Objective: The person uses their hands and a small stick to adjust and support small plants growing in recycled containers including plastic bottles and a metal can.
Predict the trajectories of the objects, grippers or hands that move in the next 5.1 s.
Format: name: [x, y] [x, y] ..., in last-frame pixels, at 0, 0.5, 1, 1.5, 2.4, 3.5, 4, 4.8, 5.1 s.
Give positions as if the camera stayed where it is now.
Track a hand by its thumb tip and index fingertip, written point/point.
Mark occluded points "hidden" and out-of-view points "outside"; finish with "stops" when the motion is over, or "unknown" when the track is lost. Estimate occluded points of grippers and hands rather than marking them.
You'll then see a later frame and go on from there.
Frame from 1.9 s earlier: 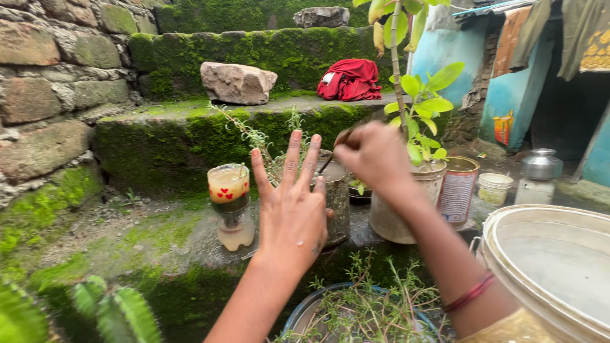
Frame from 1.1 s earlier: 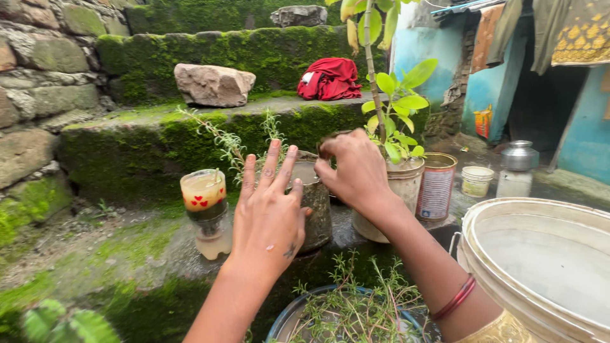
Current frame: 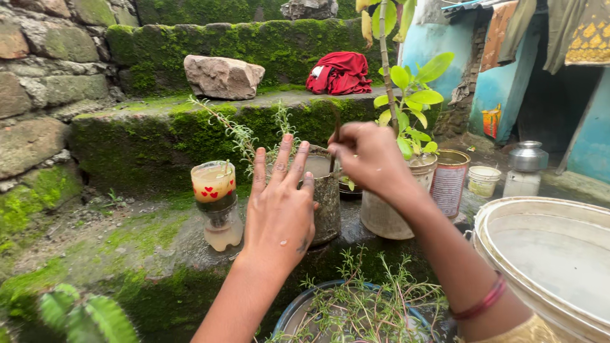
thin brown stick: [335, 138] [332, 134] [331, 140] [334, 126] [329, 145] [337, 134] [339, 125] [330, 146] [335, 145]
left hand: [312, 204]/[306, 177] [310, 204]/[303, 177] [307, 197]/[302, 179] [307, 197]/[306, 181] [301, 191]/[302, 193] [300, 193]/[306, 194] [305, 186]/[308, 192] stops
right hand: [331, 142]/[334, 140] [326, 133]/[330, 131] [325, 147]/[327, 144] [324, 137]/[326, 136] [311, 149]/[318, 147] [323, 144]/[335, 138] [324, 146]/[336, 141] [319, 159]/[330, 152] [321, 160]/[333, 156]

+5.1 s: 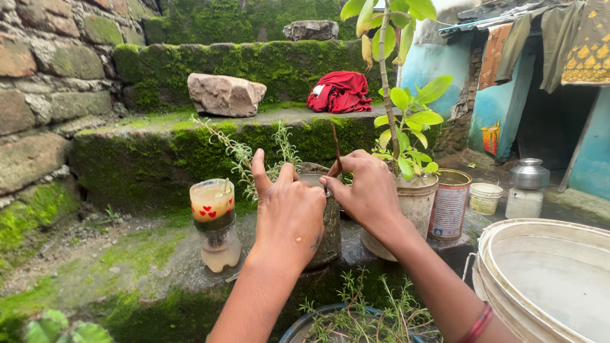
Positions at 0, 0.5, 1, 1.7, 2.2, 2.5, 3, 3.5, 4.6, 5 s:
thin brown stick: [337, 164] [332, 149] [329, 167] [332, 161] [337, 158] [327, 170] [339, 147] [340, 158] [333, 162] [345, 148]
left hand: [310, 201]/[312, 209] [305, 204]/[310, 210] [310, 200]/[312, 202] [310, 202]/[312, 205] [307, 203]/[311, 207] [308, 204]/[315, 202] [307, 213]/[309, 211] [309, 215]/[312, 209] [305, 202]/[310, 204] [303, 207]/[310, 212]
right hand: [323, 178]/[336, 174] [322, 168]/[334, 163] [321, 177]/[332, 171] [320, 180]/[330, 174] [324, 174]/[334, 169] [323, 185]/[329, 180] [328, 166]/[340, 161] [327, 176]/[336, 169] [316, 167]/[326, 164] [329, 158]/[340, 155]

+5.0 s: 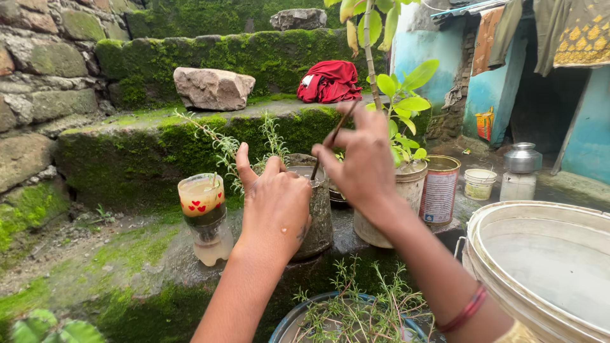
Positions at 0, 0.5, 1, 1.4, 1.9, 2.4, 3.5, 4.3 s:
thin brown stick: [332, 138] [335, 134] [325, 148] [335, 137] [325, 148] [328, 152] [333, 144] [333, 142]
left hand: [292, 198]/[299, 203] [294, 202]/[298, 205] [293, 199]/[295, 204] [298, 216]/[300, 199] [300, 221]/[304, 195] [296, 211]/[301, 194] [290, 212]/[297, 196] [288, 219]/[291, 203]
right hand: [316, 149]/[327, 145] [320, 152]/[331, 148] [311, 160]/[322, 156] [326, 150]/[338, 150] [316, 166]/[325, 164] [316, 170]/[325, 166] [317, 153]/[324, 149] [317, 151]/[326, 148]

